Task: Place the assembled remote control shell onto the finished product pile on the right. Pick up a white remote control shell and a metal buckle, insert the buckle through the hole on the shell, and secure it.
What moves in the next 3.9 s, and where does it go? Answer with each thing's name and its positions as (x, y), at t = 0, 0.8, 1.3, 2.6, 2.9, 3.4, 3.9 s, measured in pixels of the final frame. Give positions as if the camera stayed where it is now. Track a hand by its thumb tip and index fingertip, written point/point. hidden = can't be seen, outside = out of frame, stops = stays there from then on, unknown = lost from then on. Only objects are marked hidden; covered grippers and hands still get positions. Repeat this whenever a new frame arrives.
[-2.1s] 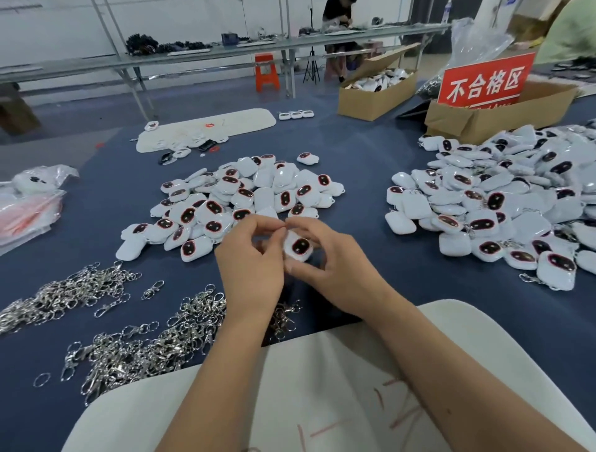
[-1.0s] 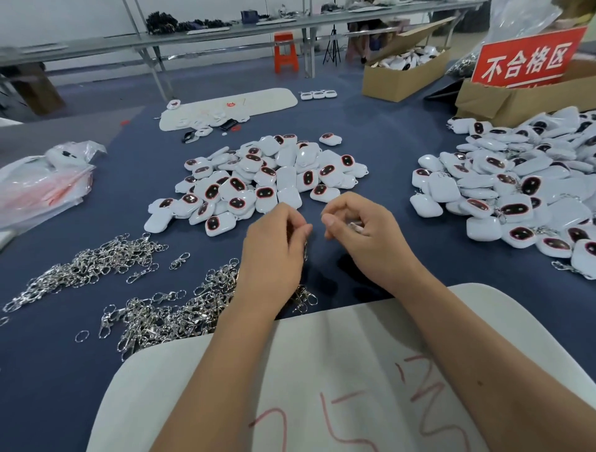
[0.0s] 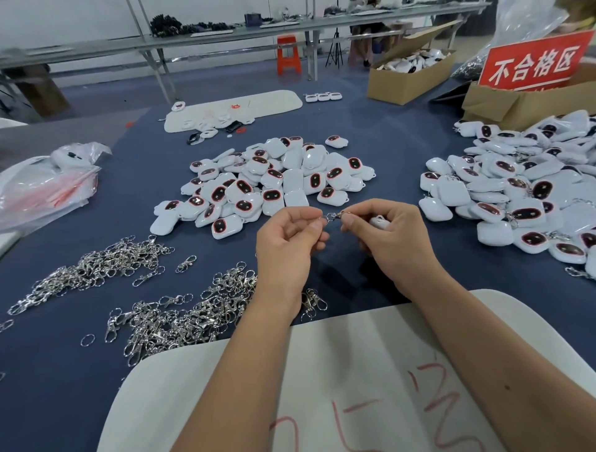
silver metal buckle: (331, 217) (335, 228) (336, 227) (333, 227) (337, 228) stops
left hand: (319, 225)/(321, 216) (328, 228)/(332, 231) (326, 225)/(333, 230) (320, 225)/(330, 232) (323, 221)/(330, 227) (325, 222)/(334, 227) (327, 222)/(335, 230)
right hand: (345, 217)/(344, 220) (338, 220)/(336, 230) (336, 223)/(336, 235) (342, 224)/(336, 228) stops

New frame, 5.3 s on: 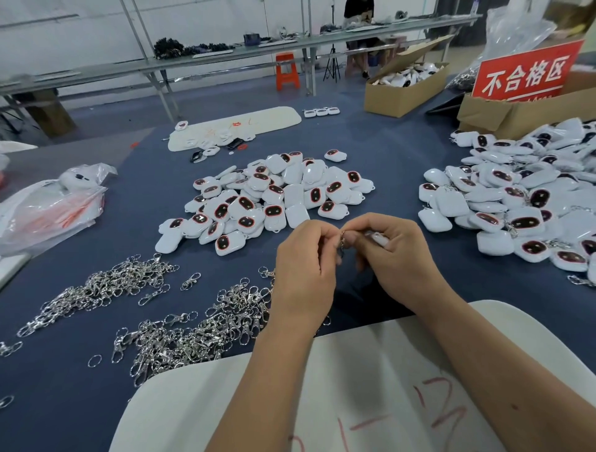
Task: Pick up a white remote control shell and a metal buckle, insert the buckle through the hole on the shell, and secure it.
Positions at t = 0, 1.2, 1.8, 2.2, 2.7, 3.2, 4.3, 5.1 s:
white remote shell with dark red button panel: (379, 240) (369, 243) (372, 234) (361, 233) (365, 248) (365, 230) (369, 243) (376, 240)
silver metal buckle: (342, 243) (336, 249) (336, 250) (339, 246) (336, 256) (340, 251) (353, 264) (363, 249)
left hand: (330, 236)/(339, 243) (324, 235)/(336, 242) (325, 239)/(335, 248) (324, 243)/(334, 251) (319, 243)/(332, 251) (326, 244)/(336, 253) (337, 254)/(348, 261) (352, 250)/(363, 243)
right hand: (347, 237)/(341, 242) (345, 238)/(337, 245) (350, 239)/(356, 211) (343, 233)/(353, 218) (338, 247)/(333, 247) (345, 226)/(353, 222) (360, 218)/(370, 243) (375, 207)/(379, 241)

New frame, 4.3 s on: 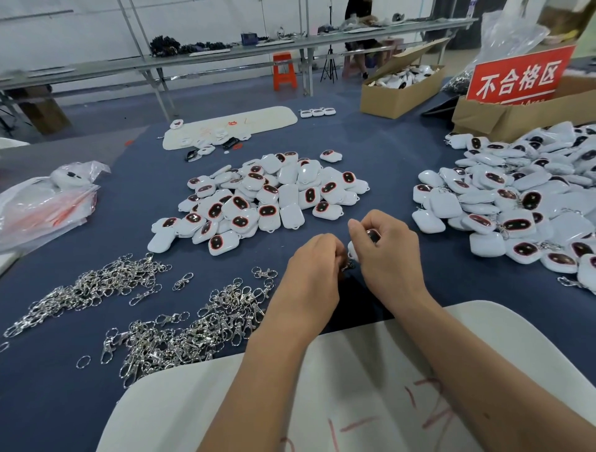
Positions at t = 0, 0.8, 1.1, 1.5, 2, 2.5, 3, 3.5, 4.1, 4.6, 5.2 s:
white remote shell with dark red button panel: (363, 244) (370, 241) (367, 241) (363, 242) (357, 232) (344, 227) (347, 228) (349, 224) (342, 231) stops
silver metal buckle: (346, 265) (357, 249) (353, 244) (344, 262) (341, 240) (321, 242) (325, 255) (324, 232) (309, 247) (317, 237) (305, 237)
left hand: (331, 255)/(342, 262) (346, 251)/(357, 243) (349, 244)/(352, 240) (333, 250)/(343, 255) (335, 241)/(336, 242) (316, 235)/(317, 229) (319, 248)/(326, 245) (323, 236)/(324, 230) (314, 247)/(323, 245) (301, 227)/(317, 224) (312, 234)/(318, 231)
right hand: (354, 219)/(364, 244) (369, 208)/(373, 242) (366, 208)/(366, 242) (370, 230)/(363, 241) (363, 222)/(352, 224) (335, 229)/(330, 220) (339, 219)/(337, 236) (343, 217)/(340, 219) (329, 229)/(334, 229) (347, 219)/(336, 217) (337, 223)/(334, 218)

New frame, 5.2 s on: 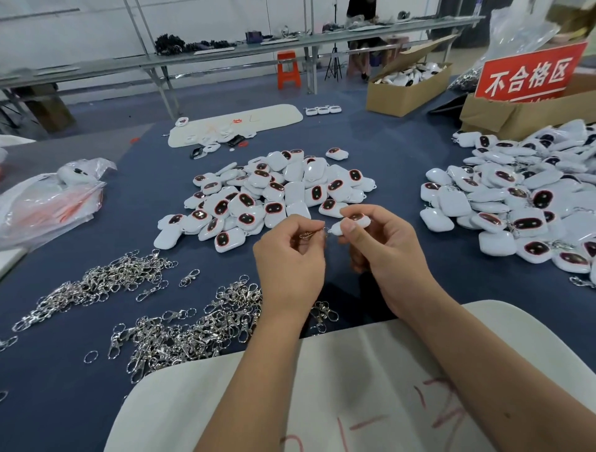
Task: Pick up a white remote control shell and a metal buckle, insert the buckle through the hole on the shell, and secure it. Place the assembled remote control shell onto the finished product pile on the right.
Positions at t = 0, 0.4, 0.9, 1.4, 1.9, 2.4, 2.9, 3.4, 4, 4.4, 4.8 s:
white remote shell with dark red button panel: (351, 224) (349, 226) (358, 220) (363, 221) (352, 240) (347, 258) (354, 257) (354, 257) (392, 215) (400, 208) (417, 201)
silver metal buckle: (312, 234) (321, 243) (325, 230) (332, 238) (327, 232) (329, 231) (340, 236) (339, 234) (380, 226) (406, 222) (432, 217)
white remote shell with dark red button panel: (333, 208) (333, 208) (333, 208) (333, 208) (333, 208) (333, 208) (333, 208) (333, 208) (333, 208) (333, 208) (335, 225)
left hand: (319, 232)/(326, 228) (328, 241)/(334, 241) (313, 234)/(318, 231) (340, 243)/(340, 232) (329, 234)/(328, 227) (333, 235)/(331, 225) (336, 242)/(339, 235) (333, 237)/(335, 230) (405, 227)/(415, 224) (383, 193)/(405, 213) (348, 206)/(355, 203)
right hand: (345, 221)/(342, 216) (338, 229)/(339, 215) (355, 224)/(355, 213) (367, 214)/(366, 207) (346, 233)/(333, 232) (339, 230)/(334, 240) (347, 229)/(343, 242) (349, 229)/(345, 233) (426, 223)/(431, 207) (415, 225)/(404, 203) (379, 231)/(367, 225)

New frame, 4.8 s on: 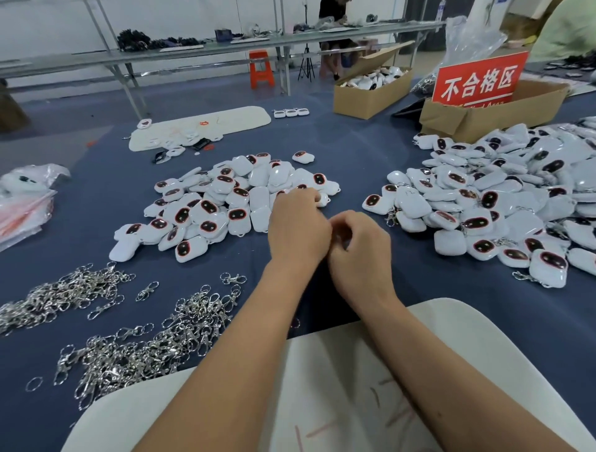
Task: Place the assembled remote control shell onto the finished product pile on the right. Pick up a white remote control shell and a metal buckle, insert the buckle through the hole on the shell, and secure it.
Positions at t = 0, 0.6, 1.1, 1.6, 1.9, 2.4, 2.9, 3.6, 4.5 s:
white remote shell with dark red button panel: (299, 230) (302, 255) (310, 277) (336, 244) (334, 246) (330, 250) (340, 243) stops
silver metal buckle: (290, 321) (290, 321) (289, 317) (305, 241) (301, 246) (292, 252) (300, 247) (306, 257) (308, 249)
left hand: (309, 211)/(317, 208) (266, 266)/(284, 245) (242, 252)/(262, 241) (299, 266)/(305, 249) (292, 260)/(296, 254) (293, 260)/(307, 249) (296, 254)/(302, 248) (295, 244)/(299, 249) (300, 244)/(304, 245)
right hand: (339, 235)/(328, 230) (300, 260)/(275, 244) (277, 311)/(280, 305) (318, 241)/(312, 243) (310, 251)/(301, 240) (304, 249)/(298, 249) (309, 236)/(307, 242) (306, 239)/(300, 245) (311, 236)/(304, 237)

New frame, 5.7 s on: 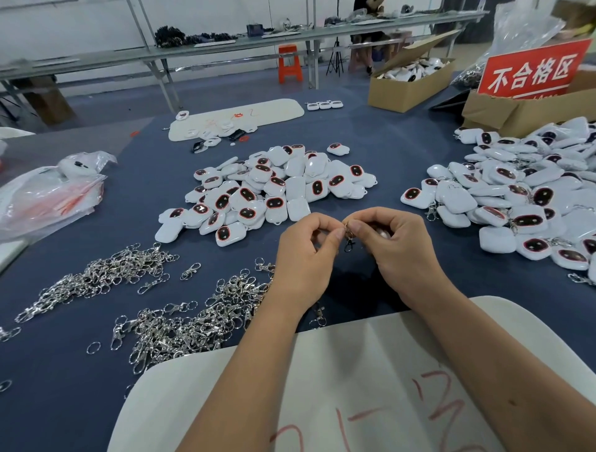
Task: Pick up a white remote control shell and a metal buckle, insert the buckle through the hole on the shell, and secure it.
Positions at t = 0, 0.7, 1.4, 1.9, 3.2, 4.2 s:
white remote shell with dark red button panel: (382, 232) (378, 234) (373, 222) (373, 225) (375, 228) (372, 231)
silver metal buckle: (349, 240) (345, 241) (348, 239) (353, 250) (351, 250) (356, 255)
left hand: (339, 231)/(344, 234) (331, 227)/(340, 231) (333, 234)/(341, 240) (342, 239)/(350, 242) (336, 243)/(348, 243) (337, 245)/(347, 248)
right hand: (352, 224)/(346, 226) (346, 227)/(341, 230) (366, 219)/(370, 199) (363, 209)/(374, 213) (368, 216)/(388, 223) (366, 217)/(386, 225)

